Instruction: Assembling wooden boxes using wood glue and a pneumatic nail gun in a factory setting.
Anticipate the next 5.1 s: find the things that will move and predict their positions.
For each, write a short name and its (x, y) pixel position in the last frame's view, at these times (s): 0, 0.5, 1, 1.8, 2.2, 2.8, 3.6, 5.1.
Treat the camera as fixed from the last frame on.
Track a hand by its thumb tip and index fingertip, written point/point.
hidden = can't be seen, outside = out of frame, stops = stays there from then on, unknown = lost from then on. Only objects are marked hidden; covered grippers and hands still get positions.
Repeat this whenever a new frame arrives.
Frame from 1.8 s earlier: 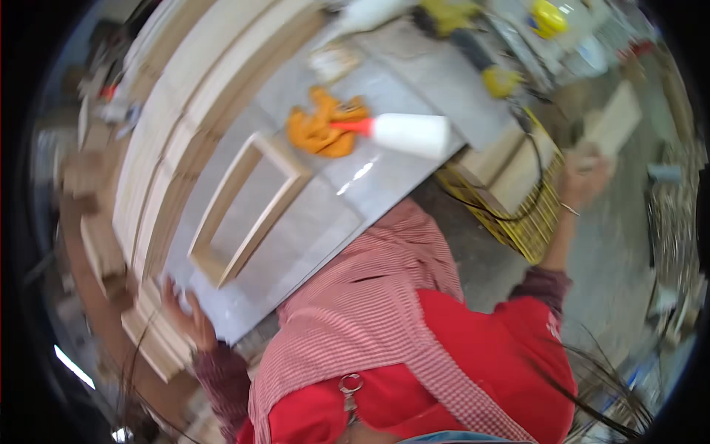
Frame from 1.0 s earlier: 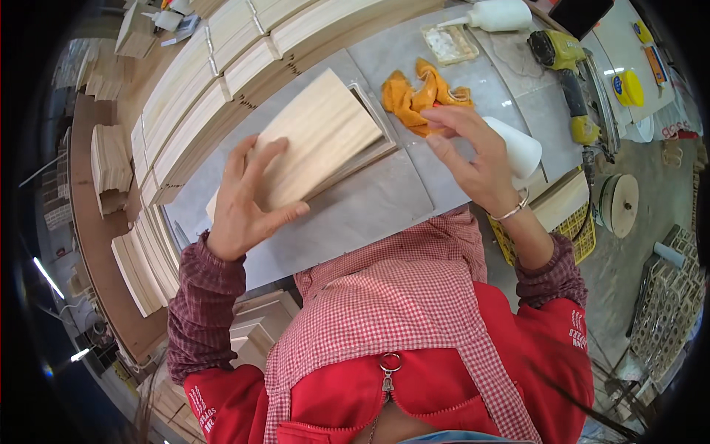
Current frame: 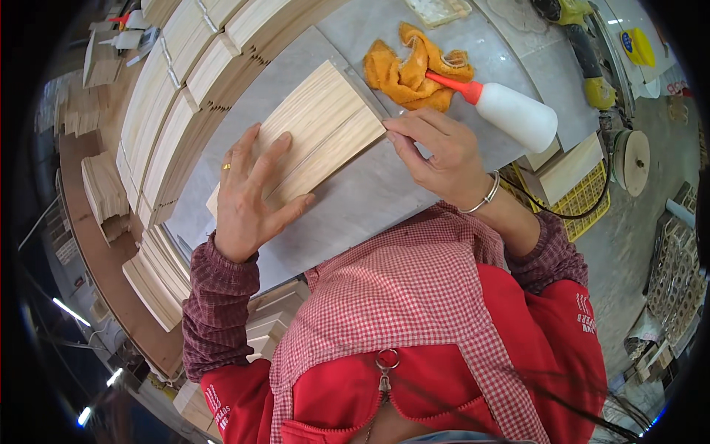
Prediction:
rectangular wooden box frame: (316, 144) (326, 145) (326, 142) (333, 144) (329, 146) hidden hidden hidden
flat wooden base panel: (302, 139) (309, 151) (313, 149) (318, 149) (314, 151) (293, 171) stops
yellow pneumatic nail gun: (579, 39) (579, 39) (579, 39) (579, 39) (579, 39) (582, 29) (529, 3) (435, 85)
left hand: (308, 199)/(288, 139) (305, 218)/(289, 153) (355, 200)/(330, 118) (349, 192)/(333, 117) (351, 184)/(329, 112) (361, 165)/(334, 105) (365, 162)/(337, 107) (366, 159)/(336, 107)
right hand: (402, 135)/(393, 122) (405, 161)/(394, 145) (391, 162)/(380, 126) (406, 179)/(395, 150) (415, 175)/(401, 146) (593, 88)/(616, 63) (557, 70)/(556, 42) (494, 141)/(480, 98)

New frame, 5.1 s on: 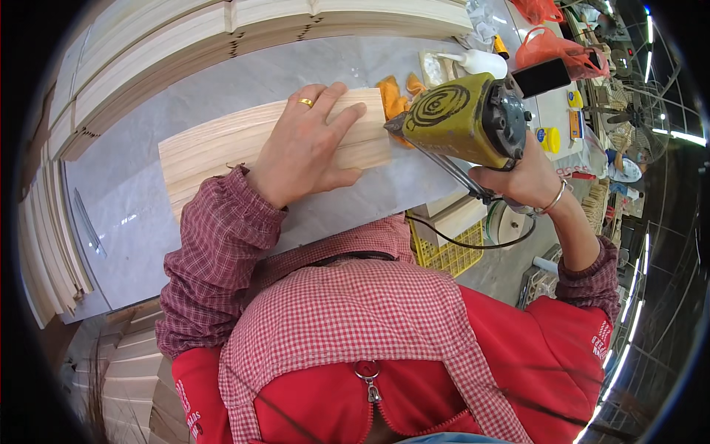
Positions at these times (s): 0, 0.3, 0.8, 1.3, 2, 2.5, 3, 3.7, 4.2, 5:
rectangular wooden box frame: hidden hidden hidden (283, 140) (307, 141) hidden hidden hidden (244, 197) (259, 197)
flat wooden base panel: (275, 147) (277, 147) (279, 137) (283, 132) (301, 129) (299, 127) (288, 136) (256, 149) (257, 191) (276, 191)
yellow pneumatic nail gun: (472, 131) (470, 138) (473, 156) (471, 151) (418, 164) (402, 148) (356, 90) (298, 92) (211, 154) (227, 152)
left hand: (352, 163)/(360, 110) (352, 164)/(360, 110) (351, 152)/(358, 100) (256, 176)/(260, 105) (253, 170)/(252, 105) (253, 172)/(258, 102) (261, 182)/(249, 121) (243, 195)/(229, 133) (272, 225)/(260, 202) (288, 226)/(280, 207)
right hand: (480, 172)/(474, 147) (479, 180)/(474, 158) (478, 201)/(475, 180) (479, 202)/(476, 182) (438, 219)/(432, 185) (422, 211)/(419, 191) (395, 152)/(396, 138) (355, 158)/(353, 132) (298, 193)/(294, 160) (313, 200)/(307, 152)

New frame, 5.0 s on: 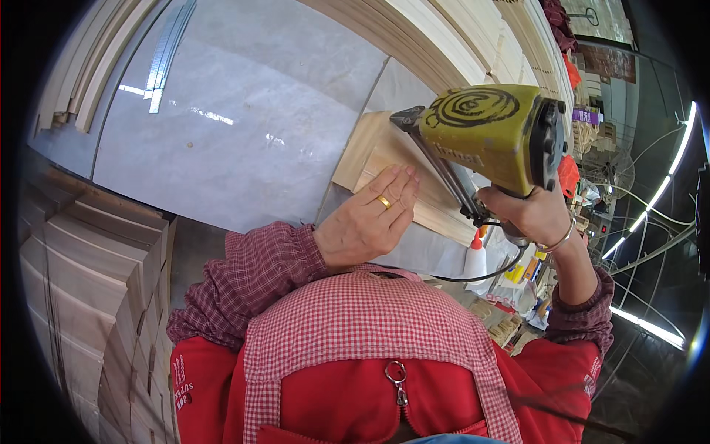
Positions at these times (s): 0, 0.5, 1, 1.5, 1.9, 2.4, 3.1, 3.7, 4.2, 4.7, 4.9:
rectangular wooden box frame: (394, 174) (386, 159) (377, 153) (372, 150) hidden hidden (584, 128) hidden hidden hidden hidden
flat wooden base panel: (416, 180) (418, 174) (416, 163) (409, 158) (451, 150) (459, 150) (584, 117) hidden hidden hidden hidden
yellow pneumatic nail gun: (494, 144) (481, 171) (477, 200) (457, 206) (533, 198) (516, 241) hidden hidden hidden hidden (517, 221)
left hand: (400, 211)/(411, 193) (403, 213)/(411, 201) (393, 233)/(400, 227) (382, 231)/(388, 227) (403, 187)/(420, 172) (422, 169)/(472, 127) (582, 169)/(555, 107) unknown
right hand: (488, 203)/(488, 175) (485, 217)/(483, 191) (485, 248)/(482, 217) (479, 259)/(477, 226) (522, 232)/(529, 223) (507, 252)/(522, 245) (532, 183)/(537, 152) unknown

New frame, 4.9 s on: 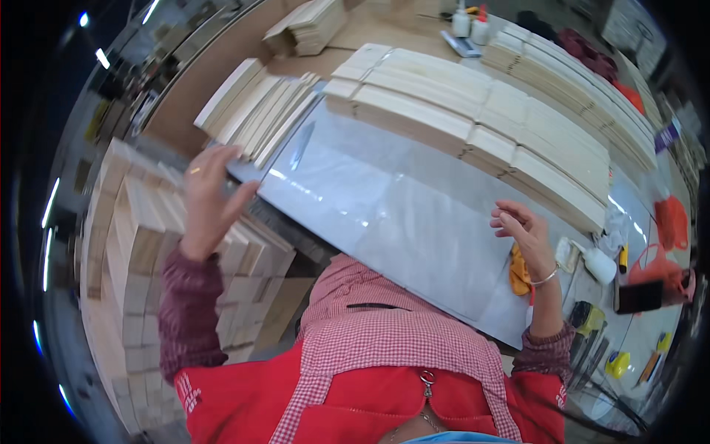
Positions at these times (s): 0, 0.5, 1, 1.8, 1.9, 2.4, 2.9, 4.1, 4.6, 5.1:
yellow pneumatic nail gun: (586, 331) (586, 331) (586, 331) (586, 331) (586, 331) (586, 331) (586, 331) (586, 331) (586, 331) (603, 304)
grooved folding wooden strip: hidden (463, 138) (459, 118) (461, 197) (464, 205) (475, 198) (439, 175) (434, 169) (436, 168) (445, 170)
left hand: (253, 184)/(238, 152) (431, 106)/(430, 86) (428, 111)/(427, 102) (325, 140)/(330, 143) (326, 146)/(330, 149) (330, 147)/(332, 149) (346, 157)/(346, 158) (392, 182)/(397, 139) (391, 186)/(398, 141) (389, 188)/(399, 147)
right hand: (506, 217)/(500, 205) (564, 225)/(557, 219) (571, 162)/(560, 165) (558, 243)/(553, 241) (552, 244)/(547, 243) (545, 218)/(550, 214) (517, 184)/(517, 148) (457, 200)/(454, 163) (457, 200)/(454, 163) (569, 226)/(583, 199)

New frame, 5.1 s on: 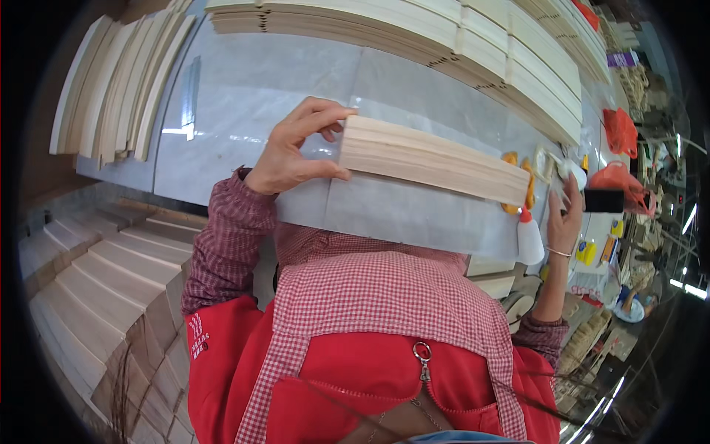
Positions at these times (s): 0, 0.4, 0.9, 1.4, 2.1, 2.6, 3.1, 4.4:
yellow pneumatic nail gun: (561, 230) (561, 226) (600, 220) (461, 130) (467, 129) (502, 154) (505, 182) (573, 234)
grooved folding wooden strip: (430, 159) (434, 162) (417, 158) (407, 158) (401, 159) (398, 158) hidden (448, 142)
left hand: (345, 179)/(355, 116) (339, 177)/(348, 115) (354, 177)/(362, 119) (358, 180)/(367, 121) stops
right hand: (542, 202)/(561, 178) (554, 238)/(570, 230) (588, 232)/(589, 233) (481, 198)/(490, 172) (482, 202)/(486, 165) (502, 239)/(493, 209) (521, 258)/(506, 228) (562, 238)/(573, 241)

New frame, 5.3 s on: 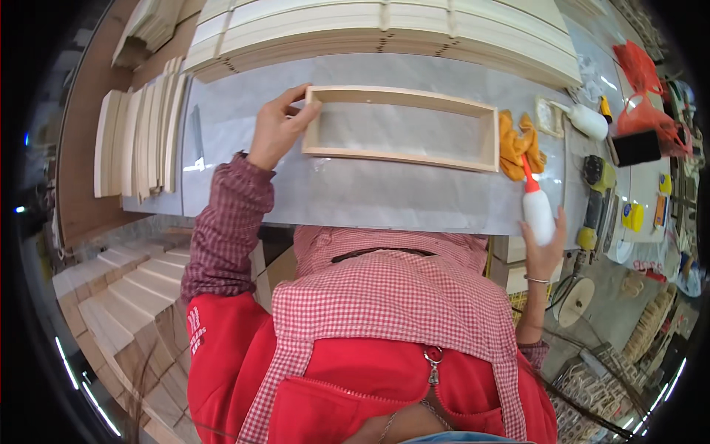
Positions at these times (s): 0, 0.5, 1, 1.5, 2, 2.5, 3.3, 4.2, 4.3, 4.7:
white glue bottle with red nozzle: (537, 211) (539, 152) (364, 113) (362, 109) (367, 73) (381, 59) (520, 98) (566, 155) (566, 167) (556, 181)
left hand: (314, 107)/(310, 92) (315, 105)/(310, 92) (285, 135)/(283, 118) (289, 137)/(287, 124) (290, 140)/(287, 125) (292, 142)/(289, 126) (286, 141)/(287, 126) stops
right hand: (531, 223)/(559, 207) (577, 159)/(566, 135) (422, 98)/(429, 71) (417, 92)/(429, 69) (421, 57)/(433, 41) (433, 44)/(444, 32) (549, 99)/(556, 86) (583, 162)/(591, 150) (584, 174)/(592, 160) (575, 189)/(582, 170)

